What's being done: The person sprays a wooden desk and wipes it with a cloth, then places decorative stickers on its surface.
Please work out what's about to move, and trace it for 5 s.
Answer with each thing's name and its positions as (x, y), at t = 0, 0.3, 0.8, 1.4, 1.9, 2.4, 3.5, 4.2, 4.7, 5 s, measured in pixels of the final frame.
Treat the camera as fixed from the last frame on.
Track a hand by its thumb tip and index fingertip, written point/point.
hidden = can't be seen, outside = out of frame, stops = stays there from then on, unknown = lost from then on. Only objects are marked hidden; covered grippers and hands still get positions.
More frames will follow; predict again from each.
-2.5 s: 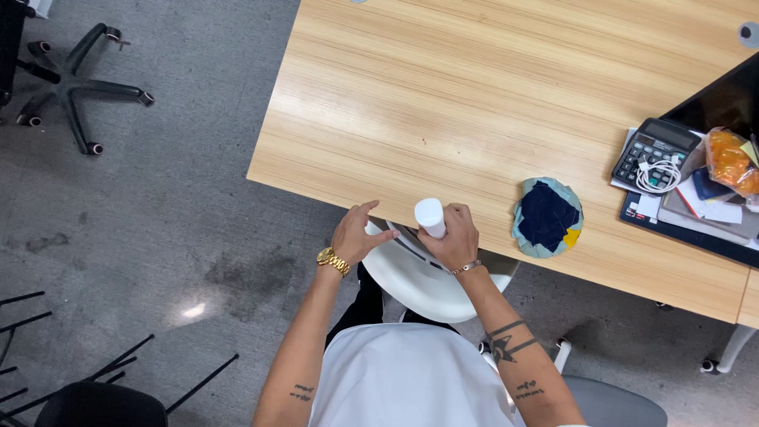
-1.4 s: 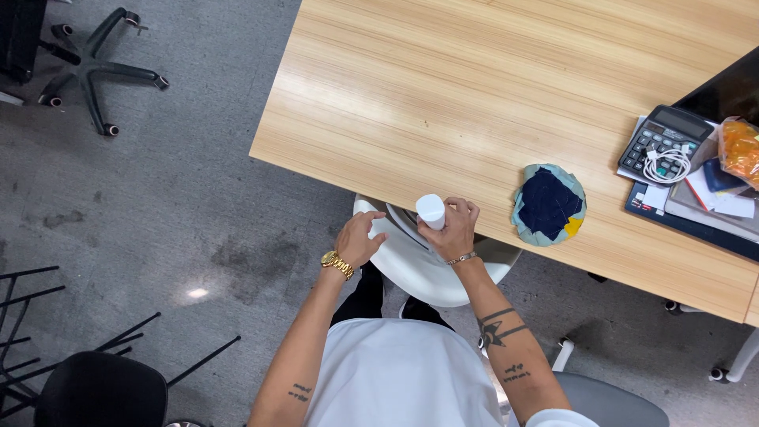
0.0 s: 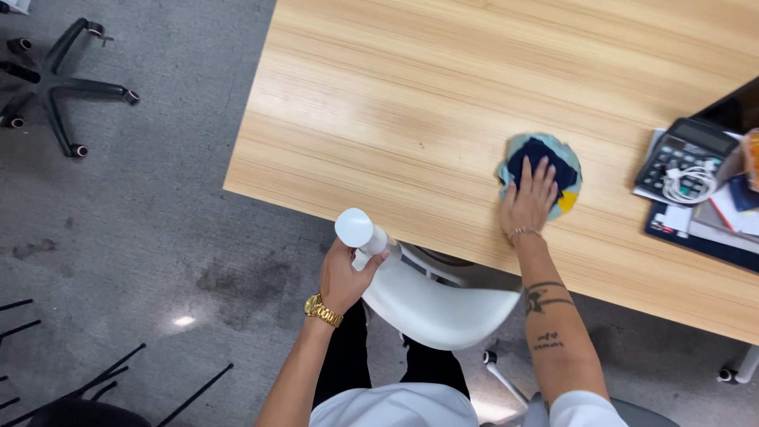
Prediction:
white spray bottle: (366, 237) (319, 225) (255, 217) (255, 231) (244, 238) (230, 252) (309, 246) (367, 219) (409, 188) (437, 169)
round blue and yellow cloth: (540, 176) (418, 132) (292, 134) (385, 143) (287, 153) (203, 196) (491, 214) (542, 224) (505, 137) (475, 205)
left hand: (388, 254)/(366, 234) (335, 241)/(318, 220) (271, 232)/(255, 212) (269, 246)/(256, 228) (257, 253)/(244, 232) (245, 264)/(229, 241) (316, 263)/(308, 236) (368, 241)/(362, 216) (418, 210)/(410, 185) (445, 189)/(437, 164)
right hand: (510, 183)/(527, 158) (403, 146)/(410, 120) (318, 153)/(327, 138) (379, 160)/(383, 141) (317, 172)/(310, 147) (239, 215)/(228, 200) (469, 211)/(498, 189) (516, 222)/(541, 200) (478, 141)/(502, 115) (448, 220)/(456, 187)

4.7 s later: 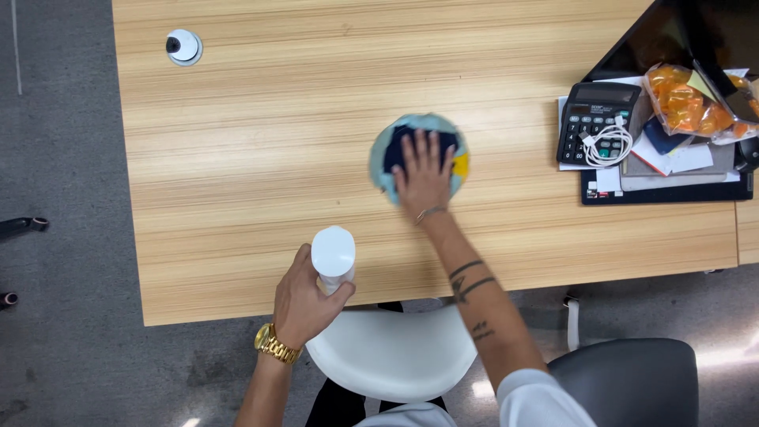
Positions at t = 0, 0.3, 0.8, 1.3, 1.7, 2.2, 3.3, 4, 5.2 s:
white spray bottle: (333, 263) (353, 235) (326, 243) (308, 251) (362, 249) (426, 240) (424, 266) (378, 266) (327, 233)
round blue and yellow cloth: (419, 158) (412, 242) (462, 96) (357, 229) (490, 232) (495, 237) (495, 237) (490, 230) (483, 158)
left hand: (350, 285)/(334, 258) (368, 254)/(353, 228) (347, 258)/(325, 234) (331, 267)/(304, 236) (381, 271)/(362, 250) (429, 276)/(408, 244) (423, 325)/(391, 276) (401, 295)/(377, 272) (357, 251)/(334, 232)
right hand: (394, 167)/(407, 134) (392, 263)/(389, 228) (436, 104)/(452, 70) (342, 258)/(328, 224) (465, 250)/(475, 212) (408, 242)/(407, 218) (402, 254)/(414, 249) (480, 242)/(483, 212) (463, 170)/(484, 137)

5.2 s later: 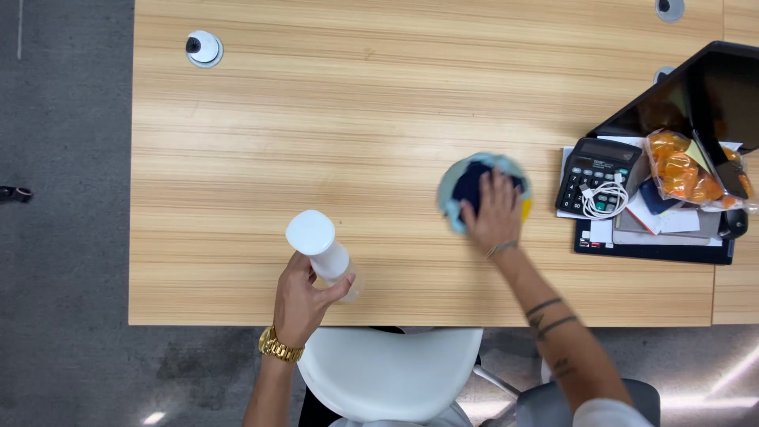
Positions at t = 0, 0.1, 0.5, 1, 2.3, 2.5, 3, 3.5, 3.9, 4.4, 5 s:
white spray bottle: (326, 255) (321, 255) (294, 265) (282, 272) (252, 321) (254, 327) (254, 343) (258, 337) (243, 328) (226, 328) (212, 343)
round blue and yellow cloth: (484, 193) (506, 161) (359, 156) (449, 237) (353, 222) (358, 258) (360, 242) (344, 297) (350, 243) (268, 153) (304, 258)
left hand: (354, 277)/(333, 254) (348, 279)/(327, 256) (327, 282)/(302, 263) (317, 288)/(292, 276) (282, 344)/(258, 317) (281, 350)/(259, 323) (277, 366)/(257, 333) (282, 362)/(260, 328) (269, 345)/(244, 321) (254, 336)/(226, 318) (242, 348)/(211, 333)
right hand: (463, 202)/(487, 173) (483, 168)/(513, 140) (336, 169)/(344, 130) (431, 254)/(429, 220) (342, 229)/(336, 201) (349, 265)/(341, 236) (353, 250)/(343, 218) (328, 311)/(325, 276) (333, 264)/(326, 230) (255, 172)/(244, 139) (300, 286)/(275, 261)

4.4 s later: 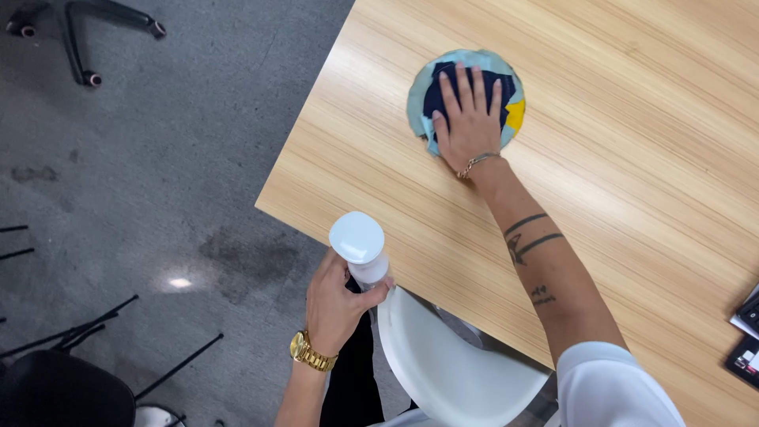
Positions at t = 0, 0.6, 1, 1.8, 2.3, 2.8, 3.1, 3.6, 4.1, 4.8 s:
white spray bottle: (365, 259) (349, 267) (330, 275) (304, 278) (270, 291) (275, 261) (289, 256) (279, 263) (331, 264) (417, 235)
round blue and yellow cloth: (466, 102) (442, 225) (435, 71) (374, 160) (336, 73) (391, 233) (544, 217) (309, 179) (500, 286) (677, 170)
left hand: (392, 282)/(365, 248) (379, 288)/(350, 256) (358, 291)/(328, 267) (327, 296)/(300, 267) (291, 306)/(269, 285) (296, 285)/(276, 254) (307, 281)/(289, 248) (299, 286)/(281, 254) (351, 292)/(336, 256) (436, 265)/(416, 234)
right hand: (435, 115)/(444, 75) (422, 249)/(411, 213) (409, 81)/(421, 38) (353, 185)/(355, 140) (321, 85)/(320, 55) (373, 244)/(375, 209) (524, 205)/(554, 183) (298, 188)/(294, 168) (473, 284)/(487, 256) (646, 156)/(688, 139)

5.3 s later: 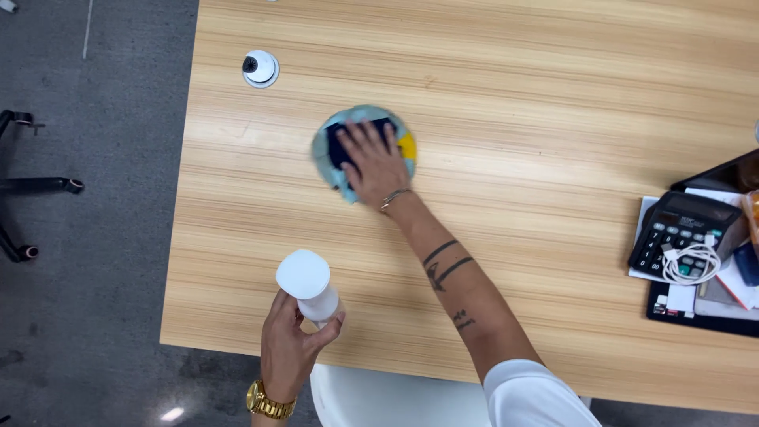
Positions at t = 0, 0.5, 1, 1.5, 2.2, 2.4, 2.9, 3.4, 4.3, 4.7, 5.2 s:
white spray bottle: (314, 295) (289, 284) (177, 318) (81, 302) (78, 202) (83, 148) (79, 55) (125, 49) (257, 110) (209, 16) outside
round blue and yellow cloth: (364, 152) (589, 157) (315, 138) (221, 251) (234, 170) (236, 117) (238, 160) stops
left hand: (343, 314)/(316, 286) (319, 305)/(293, 284) (202, 336)/(182, 312) (94, 329)/(82, 309) (71, 232)/(75, 192) (70, 176)/(76, 136) (53, 86)/(81, 54) (75, 61)/(129, 44) outside outside outside
right hand: (343, 169)/(339, 133) (564, 150)/(591, 123) (300, 149)/(302, 109) (204, 263)/(204, 225) (212, 178)/(224, 142) (214, 120)/(232, 87) (216, 153)/(247, 130) (111, 23)/(161, 22) (270, 91)/(290, 123) outside/(239, 5) outside

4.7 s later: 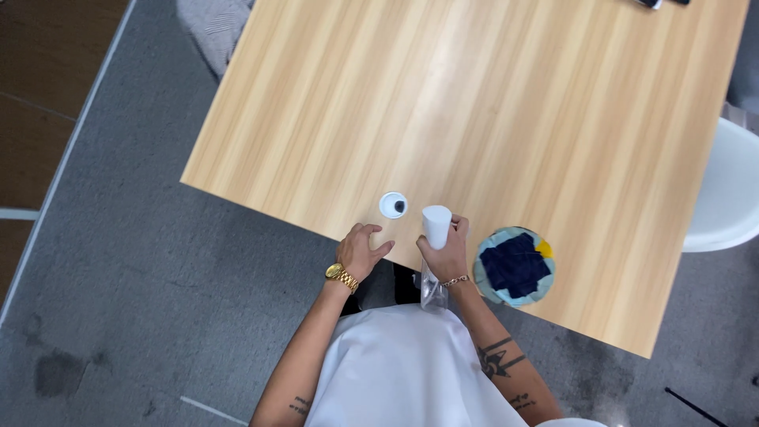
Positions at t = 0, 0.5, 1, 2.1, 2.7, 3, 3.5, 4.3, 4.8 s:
white spray bottle: (435, 243) (362, 251) (364, 266) (400, 279) (412, 288) (415, 274) (409, 226) (382, 193) (387, 188)
round blue and yellow cloth: (515, 266) (515, 266) (515, 266) (515, 266) (515, 266) (515, 266) (500, 204) (458, 125) (459, 192)
left hand: (392, 244)/(377, 231) (321, 260)/(312, 248) (310, 264)/(303, 252) (315, 266)/(317, 256) (395, 307)/(406, 276) (411, 297)/(408, 277) (416, 245)/(407, 223) (393, 211)/(384, 181) (396, 205)/(387, 182)
right hand: (422, 240)/(430, 221) (349, 247)/(358, 232) (352, 257)/(367, 245) (388, 269)/(410, 267) (401, 277)/(429, 273) (440, 275)/(457, 247) (477, 198)/(509, 175) (443, 122)/(454, 94) (444, 189)/(457, 161)

